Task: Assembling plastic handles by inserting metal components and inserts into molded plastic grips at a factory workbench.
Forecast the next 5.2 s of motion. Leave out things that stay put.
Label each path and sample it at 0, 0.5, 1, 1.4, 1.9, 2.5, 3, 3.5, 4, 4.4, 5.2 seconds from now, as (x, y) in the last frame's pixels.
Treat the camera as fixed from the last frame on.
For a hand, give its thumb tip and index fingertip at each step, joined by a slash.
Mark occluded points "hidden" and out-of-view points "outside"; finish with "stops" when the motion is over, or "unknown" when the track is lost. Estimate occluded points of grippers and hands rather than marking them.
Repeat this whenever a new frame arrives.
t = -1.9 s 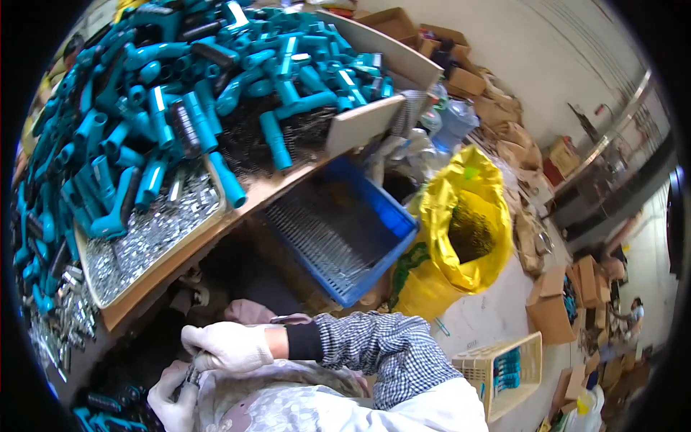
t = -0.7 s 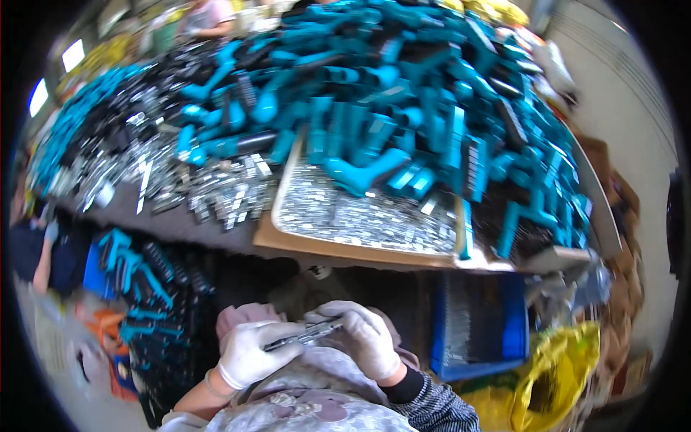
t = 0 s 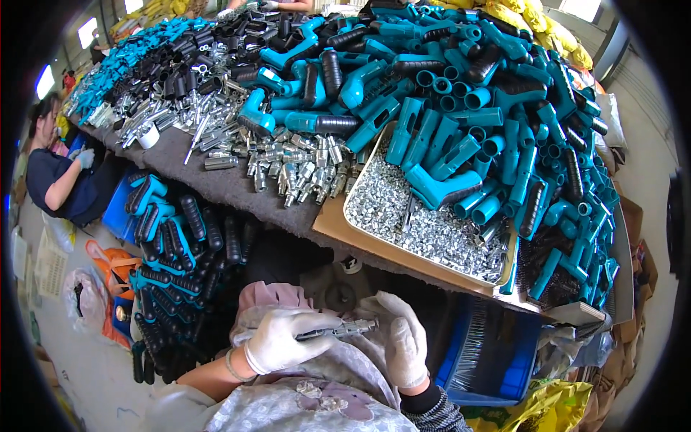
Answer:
metal cylinder and rod assembly: (339, 329) (347, 326) (346, 330) (342, 328) (343, 326) (354, 369) (314, 317) hidden hidden hidden hidden
teal slotted plastic tube: (510, 272) (510, 272) (510, 272) (508, 270) (529, 264) (384, 326) (374, 327) hidden hidden hidden (373, 346)
left hand: (330, 342)/(335, 323) (338, 338)/(341, 319) (341, 340)/(346, 323) (335, 341)/(338, 325) (336, 338)/(339, 320) (342, 381)/(356, 362) (306, 332)/(311, 313) (326, 351)/(331, 327) (316, 354)/(314, 329) (337, 353)/(336, 332) (361, 361)/(375, 339)
right hand: (403, 320)/(377, 296) (385, 337)/(378, 321) (399, 338)/(395, 321) (493, 295)/(513, 281) (529, 284)/(545, 274) (424, 311)/(403, 302) (385, 341)/(379, 325) (353, 346)/(356, 323) (326, 337)/(321, 317) (333, 339)/(322, 310) (488, 273)/(489, 270)

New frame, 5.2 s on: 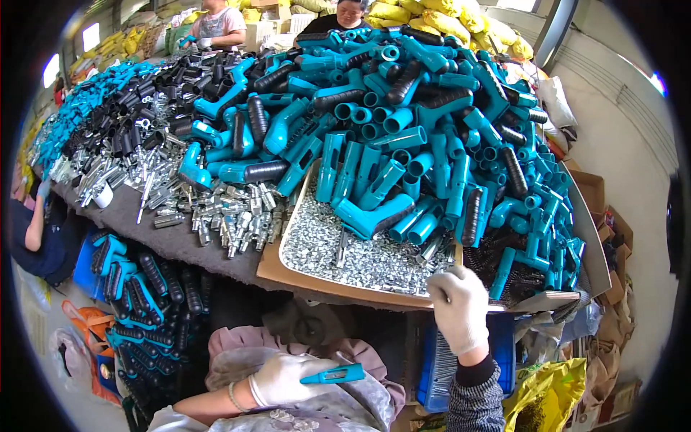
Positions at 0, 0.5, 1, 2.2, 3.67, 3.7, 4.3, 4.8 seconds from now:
teal slotted plastic tube: (334, 375) (337, 377) (335, 381) (309, 386) (314, 372) (315, 374) (305, 371) (313, 360)
left hand: (328, 389)/(336, 367) (331, 391)/(336, 368) (328, 394)/(333, 372) (318, 396)/(314, 375) (313, 376)/(316, 335) (313, 375)/(319, 338) (309, 387)/(305, 355) (306, 379)/(300, 352)
right hand: (434, 288)/(434, 285) (443, 264)/(441, 254) (438, 258)/(441, 256) (323, 384)/(330, 373) (320, 354)/(317, 349) (316, 360)/(313, 352) (316, 378)/(311, 362) (385, 254)/(389, 255)

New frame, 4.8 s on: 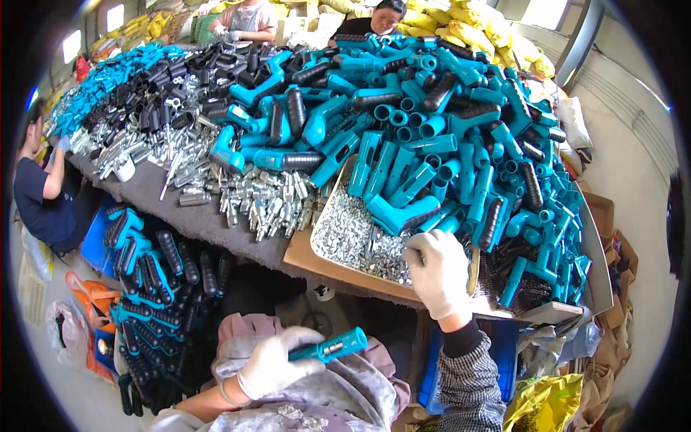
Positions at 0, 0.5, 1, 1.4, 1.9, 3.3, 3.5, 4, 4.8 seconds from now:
metal cylinder and rod assembly: hidden hidden hidden (201, 315) (194, 302) hidden hidden hidden hidden
teal slotted plastic tube: (330, 348) (319, 324) (272, 301) (205, 268) (203, 262) (362, 353) (360, 351) (359, 347) (311, 345)
black plastic sleeve: hidden hidden hidden (192, 114) (175, 119) (351, 359) (351, 356) (350, 353) (340, 339)
left hand: (322, 366)/(318, 340) (309, 344)/(315, 324) (262, 323)/(279, 304) (188, 275)/(221, 274) (190, 272)/(214, 271) (359, 375)/(347, 359) (357, 370)/(341, 356) (352, 368)/(339, 351) (334, 363)/(332, 327)
right hand: (410, 250)/(414, 250) (324, 341)/(329, 339) (258, 319)/(272, 297) (192, 128)/(194, 125) (180, 118)/(177, 110) (417, 346)/(421, 334) (479, 304)/(483, 297) (497, 259)/(497, 257) (371, 340)/(370, 330)

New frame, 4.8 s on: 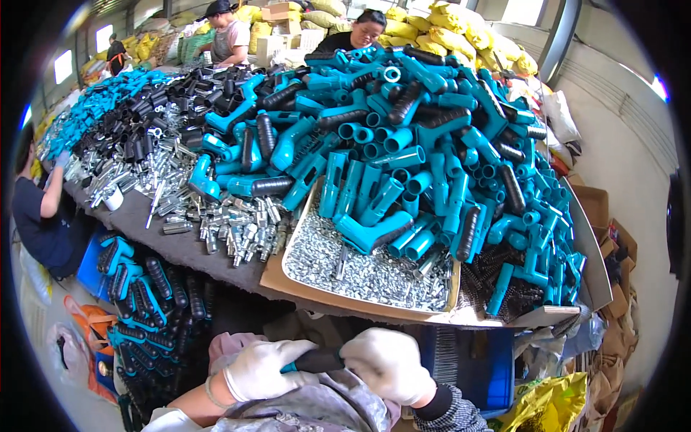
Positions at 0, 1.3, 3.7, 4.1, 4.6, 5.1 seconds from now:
metal cylinder and rod assembly: hidden hidden hidden hidden (219, 346) (294, 324)
teal slotted plastic tube: (292, 366) (268, 376) hidden hidden hidden hidden
teal pistol handle with black grip: (371, 234) (375, 366) (312, 337) (332, 407) (332, 391) (316, 370)
black plastic sleeve: (320, 361) (292, 370) (263, 357) (292, 402) (294, 379) hidden
left hand: (316, 383)/(312, 348) (291, 392)/(286, 357) (277, 377)/(270, 361) (297, 399)/(300, 378) (276, 368)/(280, 361) (226, 247)/(217, 237)
right hand: (350, 361)/(346, 351) (375, 384)/(363, 348) (331, 359)/(339, 328) (345, 426)/(328, 404) (323, 358)/(326, 361) (303, 362)/(292, 350)

